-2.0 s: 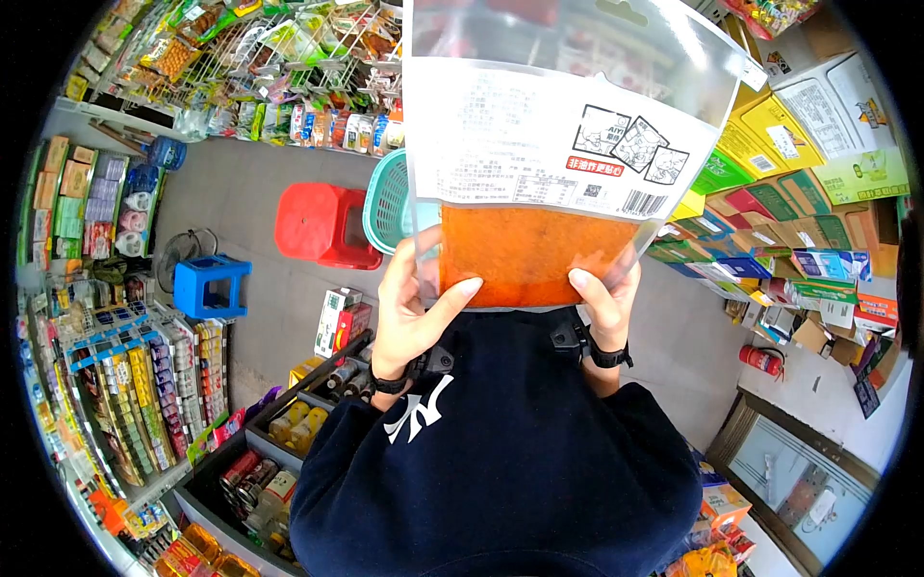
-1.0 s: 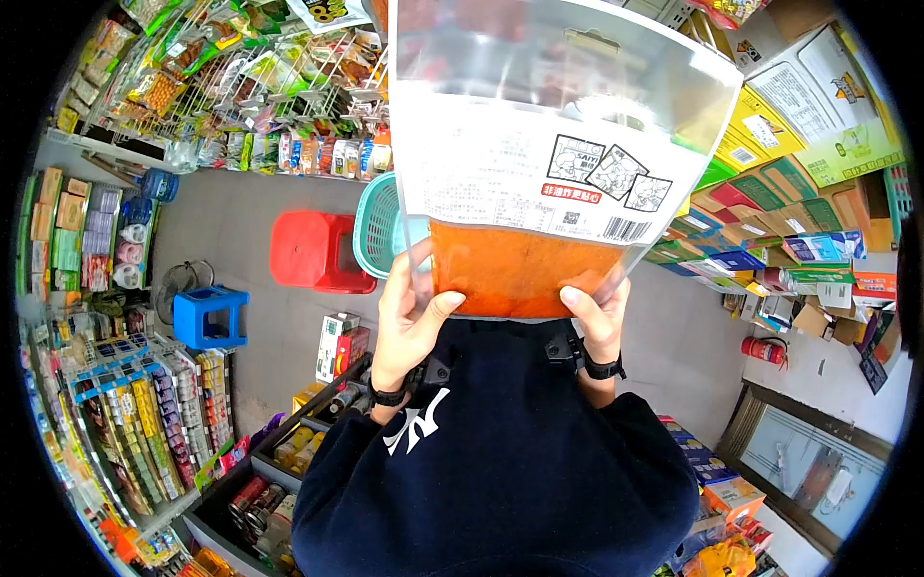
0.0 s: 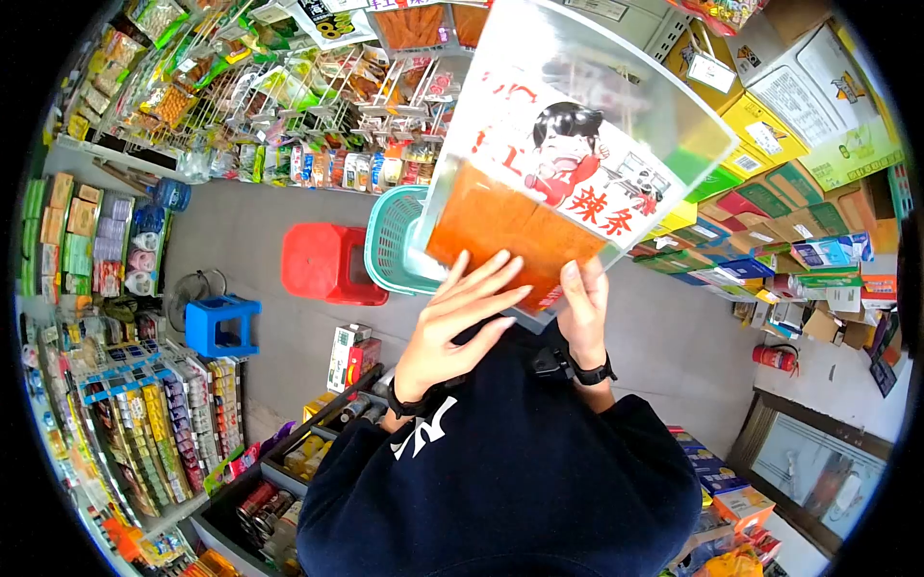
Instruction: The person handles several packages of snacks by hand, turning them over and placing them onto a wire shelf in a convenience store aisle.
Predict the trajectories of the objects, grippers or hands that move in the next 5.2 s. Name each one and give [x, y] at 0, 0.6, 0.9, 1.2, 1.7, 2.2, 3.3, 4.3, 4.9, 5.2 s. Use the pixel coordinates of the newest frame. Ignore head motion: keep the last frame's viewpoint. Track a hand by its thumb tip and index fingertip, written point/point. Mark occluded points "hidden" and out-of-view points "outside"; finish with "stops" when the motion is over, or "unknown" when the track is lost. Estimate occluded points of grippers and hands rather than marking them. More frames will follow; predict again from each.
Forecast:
clear snack pouch with flat orange spicy sheet: [556, 166] [541, 183] [516, 178] [491, 182] [475, 197] [477, 210] [483, 203] [485, 215] [494, 222] [492, 224]
left hand: [506, 321]/[523, 289] [462, 328]/[423, 248] [461, 324]/[433, 256] [446, 313]/[407, 252] [440, 319]/[403, 264] [447, 315]/[412, 275] [435, 290]/[407, 248] [433, 299]/[410, 259] [437, 302]/[416, 261] [435, 301]/[417, 264]
right hand: [568, 260]/[560, 231] [582, 266]/[576, 255] [566, 262]/[569, 217] [524, 297]/[548, 219] [519, 299]/[532, 238] [531, 295]/[535, 246] [531, 296]/[543, 235] [545, 290]/[541, 250] [549, 276]/[542, 247] [548, 277]/[542, 251]

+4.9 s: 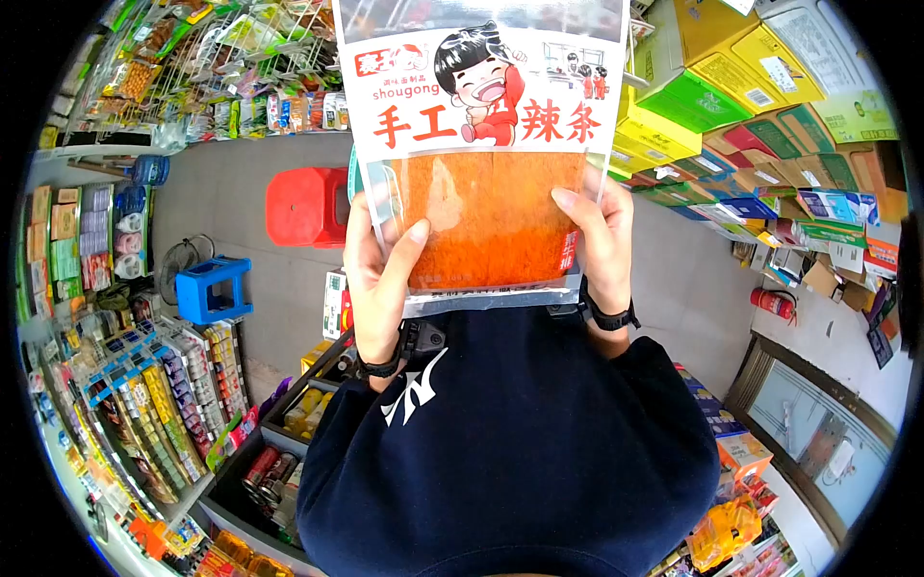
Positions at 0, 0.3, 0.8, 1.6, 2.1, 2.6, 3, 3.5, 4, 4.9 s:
clear snack pouch with flat orange spicy sheet: [488, 124] [485, 127] [484, 132] [485, 133] [490, 139] [451, 134] [413, 92] [373, 52] [351, 43] [404, 18]
left hand: [420, 224]/[393, 177] [419, 224]/[394, 182] [412, 220]/[392, 185] [416, 223]/[394, 185] [424, 224]/[411, 193] [397, 225]/[387, 206] [373, 192]/[347, 160] [326, 135]/[300, 100] [298, 112]/[292, 82] [346, 61]/[350, 48]
right hand: [558, 189]/[547, 155] [557, 191]/[548, 159] [540, 219]/[530, 194] [534, 230]/[526, 196] [541, 225]/[534, 191] [509, 213]/[503, 183] [469, 173]/[467, 145] [410, 124]/[412, 99] [365, 104]/[373, 89] [422, 60]/[426, 58]

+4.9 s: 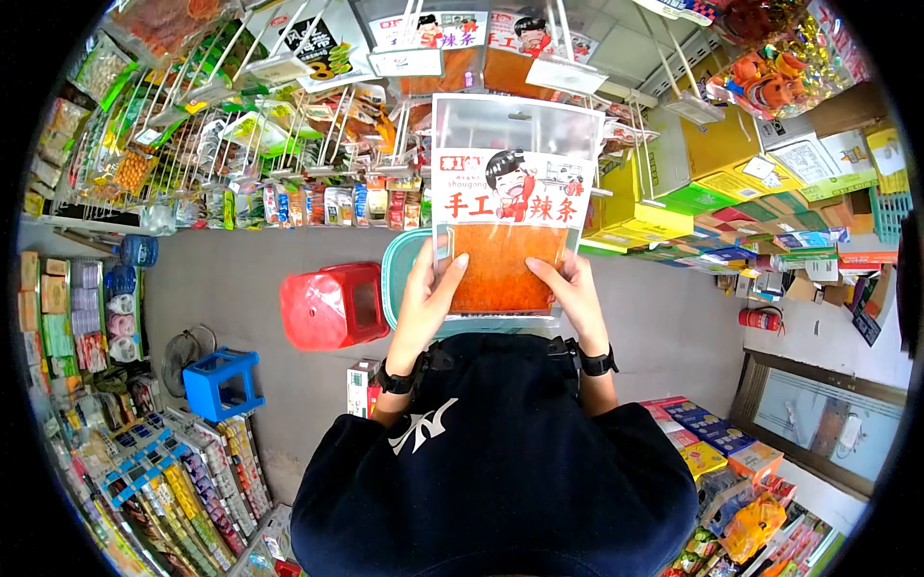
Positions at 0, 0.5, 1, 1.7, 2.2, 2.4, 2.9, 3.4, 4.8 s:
clear snack pouch with flat orange spicy sheet: [510, 206] [544, 165] [553, 174] [551, 156] [546, 143] [541, 143] [536, 112] [526, 81] [527, 69]
left hand: [463, 256]/[453, 231] [494, 216]/[486, 193] [500, 227]/[489, 200] [504, 206]/[493, 181] [497, 196]/[491, 178] [485, 220]/[483, 212] [487, 186]/[482, 180] [478, 143]/[472, 132] [445, 256]/[445, 246]
right hand: [534, 259]/[529, 248] [564, 220]/[556, 206] [566, 230]/[560, 218] [573, 208]/[566, 196] [567, 192]/[561, 179] [566, 202]/[560, 184] [562, 192]/[555, 180] [549, 148]/[544, 136] [541, 248]/[538, 243]

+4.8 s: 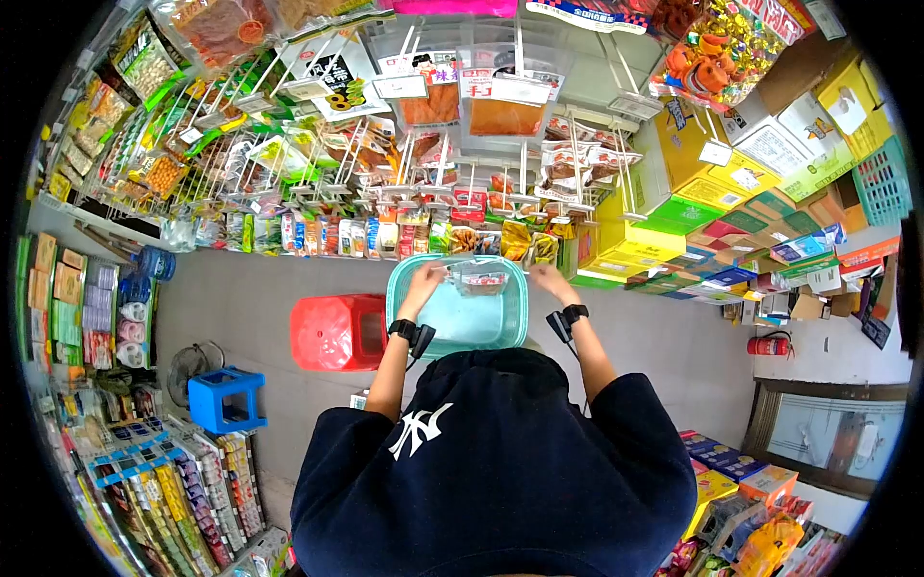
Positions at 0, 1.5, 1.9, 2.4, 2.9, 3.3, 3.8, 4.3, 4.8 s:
left hand: [443, 269]/[443, 261] [430, 353]/[428, 340] [429, 351]/[429, 340] [428, 349]/[428, 337] [429, 349]/[428, 337] [428, 350]/[428, 340] [428, 352]/[428, 342] [428, 351]/[428, 340] [429, 332]/[421, 317]
right hand: [533, 266]/[531, 263] [498, 303]/[502, 285] [474, 273]/[474, 259] [477, 274]/[480, 257] [478, 273]/[479, 267] [484, 275]/[483, 270] [474, 260]/[475, 251] [478, 276]/[480, 272] [466, 281]/[465, 276]

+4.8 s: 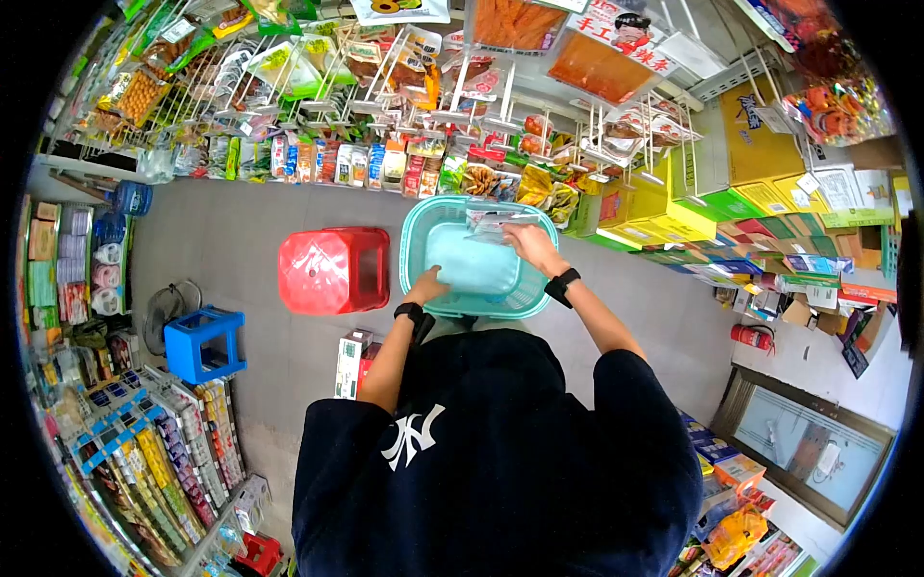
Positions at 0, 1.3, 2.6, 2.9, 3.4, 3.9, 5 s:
clear snack pouch with orange spicy sticks: [498, 224] [526, 211] [553, 226] [555, 232] [577, 247] [622, 269] [719, 329]
left hand: [451, 284]/[440, 265] [515, 313]/[511, 278] [508, 370]/[502, 318] [508, 365]/[500, 323] [528, 379]/[523, 336] [589, 397]/[591, 356] [709, 414]/[712, 387]
right hand: [509, 235]/[508, 229] [556, 312]/[551, 287] [563, 350]/[567, 331] [563, 353]/[568, 336] [582, 367]/[586, 355] [639, 386]/[640, 374] [733, 410]/[735, 392]

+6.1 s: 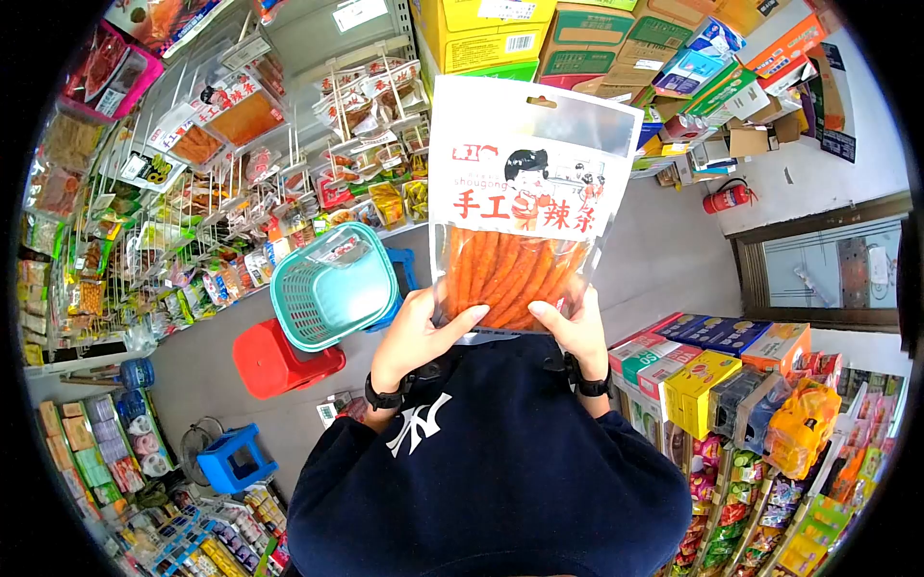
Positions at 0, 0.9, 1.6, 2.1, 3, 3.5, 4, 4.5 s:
clear snack pouch with orange spicy sticks: [524, 211] [446, 112] [415, 134] [408, 126] [415, 102] [421, 93] [408, 100] [381, 88]
left hand: [483, 309]/[478, 278] [421, 209]/[414, 182] [382, 189]/[375, 169] [382, 173]/[352, 146] [375, 133]/[363, 119] [384, 133]/[390, 124] [374, 129]/[379, 122] [353, 122]/[353, 116]
right hand: [530, 300]/[532, 268] [469, 189]/[468, 167] [437, 172]/[437, 162] [425, 149]/[430, 133] [432, 123]/[450, 94] [440, 111]/[455, 84] [455, 117]/[452, 79] [435, 114]/[425, 67]

